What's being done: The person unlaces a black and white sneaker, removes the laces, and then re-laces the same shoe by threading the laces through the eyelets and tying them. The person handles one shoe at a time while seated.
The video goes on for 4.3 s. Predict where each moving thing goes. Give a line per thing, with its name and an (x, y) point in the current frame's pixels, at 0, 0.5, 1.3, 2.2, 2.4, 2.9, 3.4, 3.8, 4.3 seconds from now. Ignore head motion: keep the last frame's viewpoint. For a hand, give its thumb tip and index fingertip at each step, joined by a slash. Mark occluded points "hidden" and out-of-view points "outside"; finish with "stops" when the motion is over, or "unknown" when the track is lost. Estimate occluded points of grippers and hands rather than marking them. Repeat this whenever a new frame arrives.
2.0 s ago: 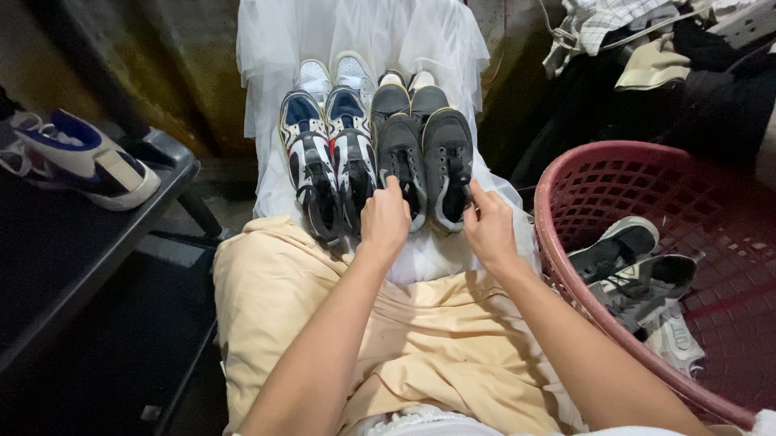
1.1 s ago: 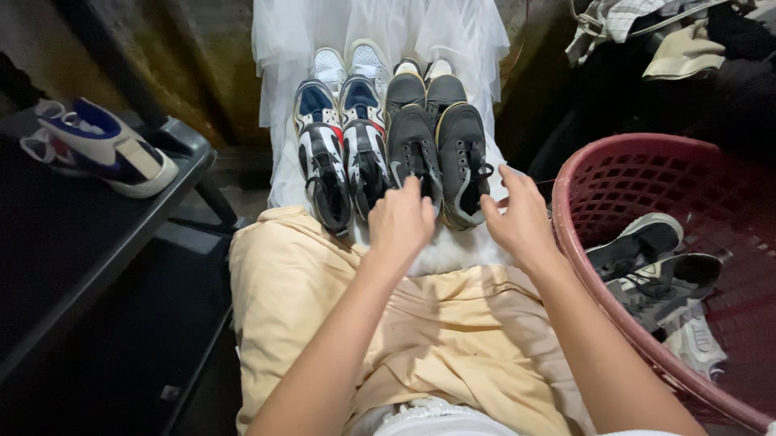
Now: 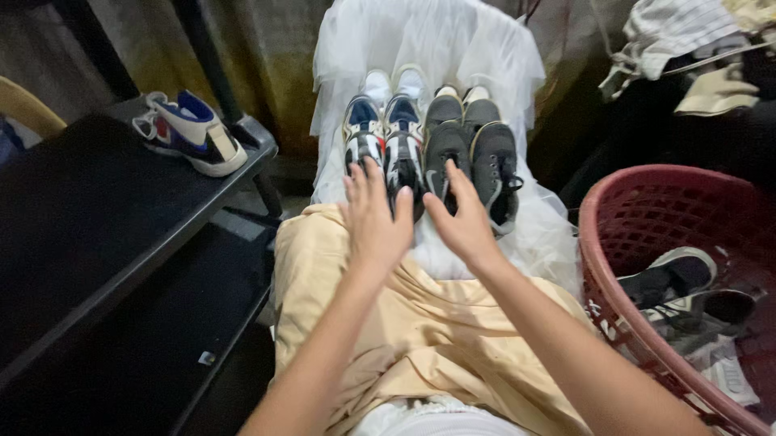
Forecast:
black and white sneaker: (363, 155) (366, 168) (375, 180) (339, 298) (339, 310) (350, 309) stops
black shoelace: hidden hidden (353, 176) (341, 225) (339, 236) (397, 230) (427, 252) (462, 309) (500, 296)
left hand: (405, 193)/(366, 161) (370, 199)/(349, 195) (372, 192)/(360, 199) (354, 273)/(330, 254) (343, 248)/(334, 243) (382, 203)/(379, 207) (435, 209)/(420, 210) (481, 209)/(476, 213) (449, 209)/(438, 228)
right hand: (428, 196)/(452, 158) (408, 195)/(407, 176) (401, 201)/(402, 194) (357, 291)/(356, 284) (377, 268)/(367, 279) (426, 214)/(413, 215) (430, 260)/(419, 229) (475, 232)/(465, 240) (510, 224)/(512, 188)

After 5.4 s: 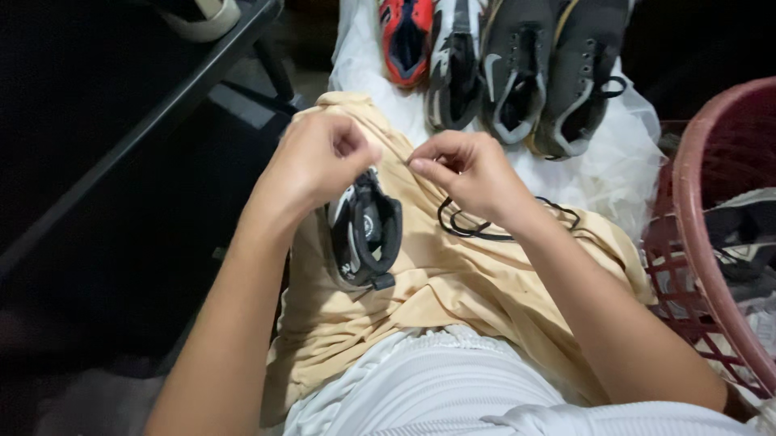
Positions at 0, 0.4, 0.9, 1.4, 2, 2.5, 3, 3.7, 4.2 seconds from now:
black shoelace: (473, 225) (462, 228) (535, 207) (526, 213) (451, 223) (452, 219) (456, 209) (503, 217) (494, 212)
left hand: (379, 148)/(363, 152) (366, 182)/(359, 178) (369, 178)/(362, 171) (364, 175)/(355, 174) (349, 150)/(339, 144) (394, 195)/(367, 171) (376, 211)/(352, 184) (343, 187)/(339, 187) (345, 186)/(342, 185)
right hand: (412, 165)/(411, 164) (395, 175)/(395, 168) (384, 174)/(382, 168) (380, 175)/(385, 175) (369, 161)/(358, 157) (377, 140)/(377, 140) (410, 104)/(410, 107) (372, 190)/(372, 182) (365, 192)/(365, 183)

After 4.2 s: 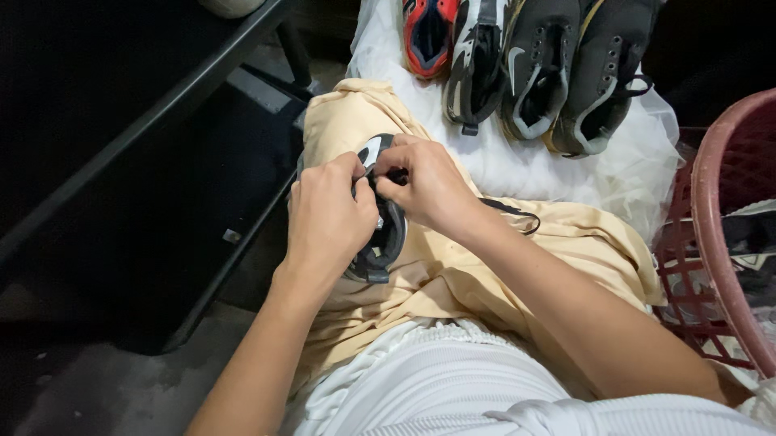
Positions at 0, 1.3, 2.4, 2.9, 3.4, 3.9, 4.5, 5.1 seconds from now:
black and white sneaker: (381, 218) (406, 205) (378, 201) (386, 203) stops
black shoelace: (512, 212) (343, 163) (412, 167) (428, 185) (417, 127) (425, 126) (437, 116) (417, 153)
left hand: (363, 177)/(359, 176) (247, 65)/(254, 62) (369, 147)/(351, 126) (363, 157)/(347, 157) (398, 76)/(387, 63) (393, 73)/(384, 64) (421, 132)/(420, 128) (406, 96)/(412, 101)
right hand: (381, 184)/(382, 175) (442, 205)/(438, 199) (407, 199)/(401, 199) (417, 178)/(412, 167) (436, 88)/(423, 82) (434, 82)/(425, 66) (424, 16)/(405, 8) (395, 63)/(388, 12)

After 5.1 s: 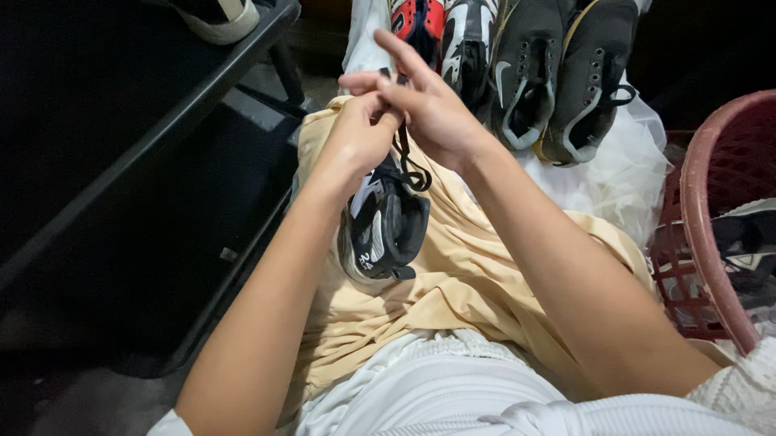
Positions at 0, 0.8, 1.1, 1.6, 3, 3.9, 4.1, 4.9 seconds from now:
black and white sneaker: (382, 222) (382, 222) (382, 222) (382, 222) (371, 216) (364, 230) (366, 230) (376, 232)
black shoelace: (410, 163) (388, 115) (406, 101) (384, 109) (392, 98) (400, 112) (411, 127) (486, 182)
left hand: (398, 110)/(404, 114) (386, 112)/(385, 123) (363, 29)/(376, 40) (410, 147)/(376, 128) (370, 179)/(365, 126) (404, 171)/(395, 171) (399, 182)/(394, 182) (445, 210)/(443, 210)
right hand: (385, 79)/(378, 31) (453, 37)/(409, 53) (423, 120)/(408, 121) (421, 125)/(408, 137) (412, 131)/(398, 136) (419, 164)/(415, 166) (449, 149)/(450, 153) (539, 144)/(534, 149)

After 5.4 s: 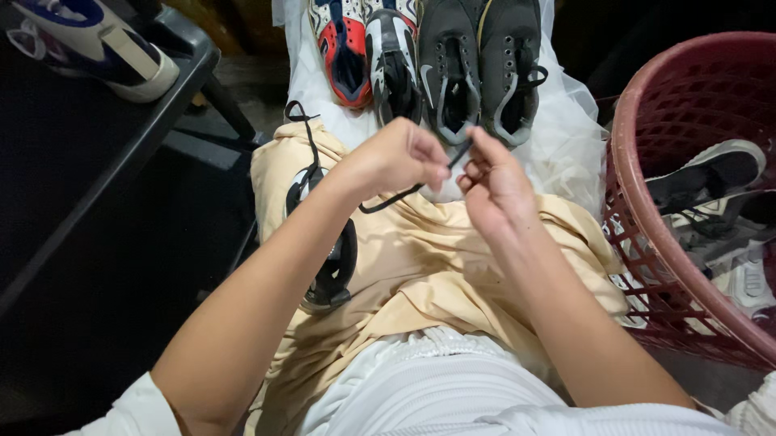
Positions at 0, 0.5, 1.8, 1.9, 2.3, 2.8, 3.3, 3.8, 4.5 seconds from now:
black and white sneaker: (330, 252) (330, 252) (313, 244) (315, 243) (310, 240) (311, 244) (314, 239) (328, 230) (318, 233)
black shoelace: (406, 193) (426, 200) (301, 166) (302, 166) (300, 187) (296, 172) (302, 177) (276, 204) (285, 164)
left hand: (447, 175)/(447, 176) (435, 158)/(431, 157) (314, 222)/(281, 199) (311, 224)/(274, 199) (286, 219)/(284, 213) (286, 213)/(285, 210) (289, 208)/(290, 214) (167, 138)/(173, 142) (271, 162)/(264, 164)
right hand: (480, 130)/(477, 135) (490, 111)/(482, 103) (322, 199)/(325, 195) (312, 201)/(315, 199) (316, 209)/(321, 204) (304, 211)/(309, 205) (335, 216)/(348, 210) (360, 217)/(364, 222) (353, 218)/(351, 220)

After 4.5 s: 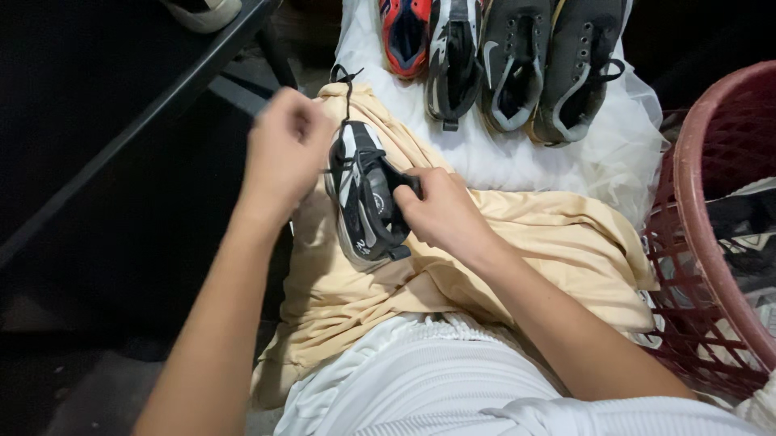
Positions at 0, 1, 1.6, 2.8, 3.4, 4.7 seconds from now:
black and white sneaker: (366, 196) (351, 202) (363, 203) (362, 211) stops
black shoelace: (343, 121) (320, 158) (327, 188) (385, 128) (391, 142) (409, 101)
left hand: (331, 116)/(321, 118) (332, 171)/(317, 154) (330, 156)/(331, 143) (367, 136)/(360, 99) (354, 139)/(350, 137) (388, 96)/(390, 95)
right hand: (402, 189)/(396, 191) (386, 198)/(379, 212) (376, 191)/(384, 180) (406, 117)/(388, 124) (470, 116)/(450, 118) (443, 79)/(429, 83)

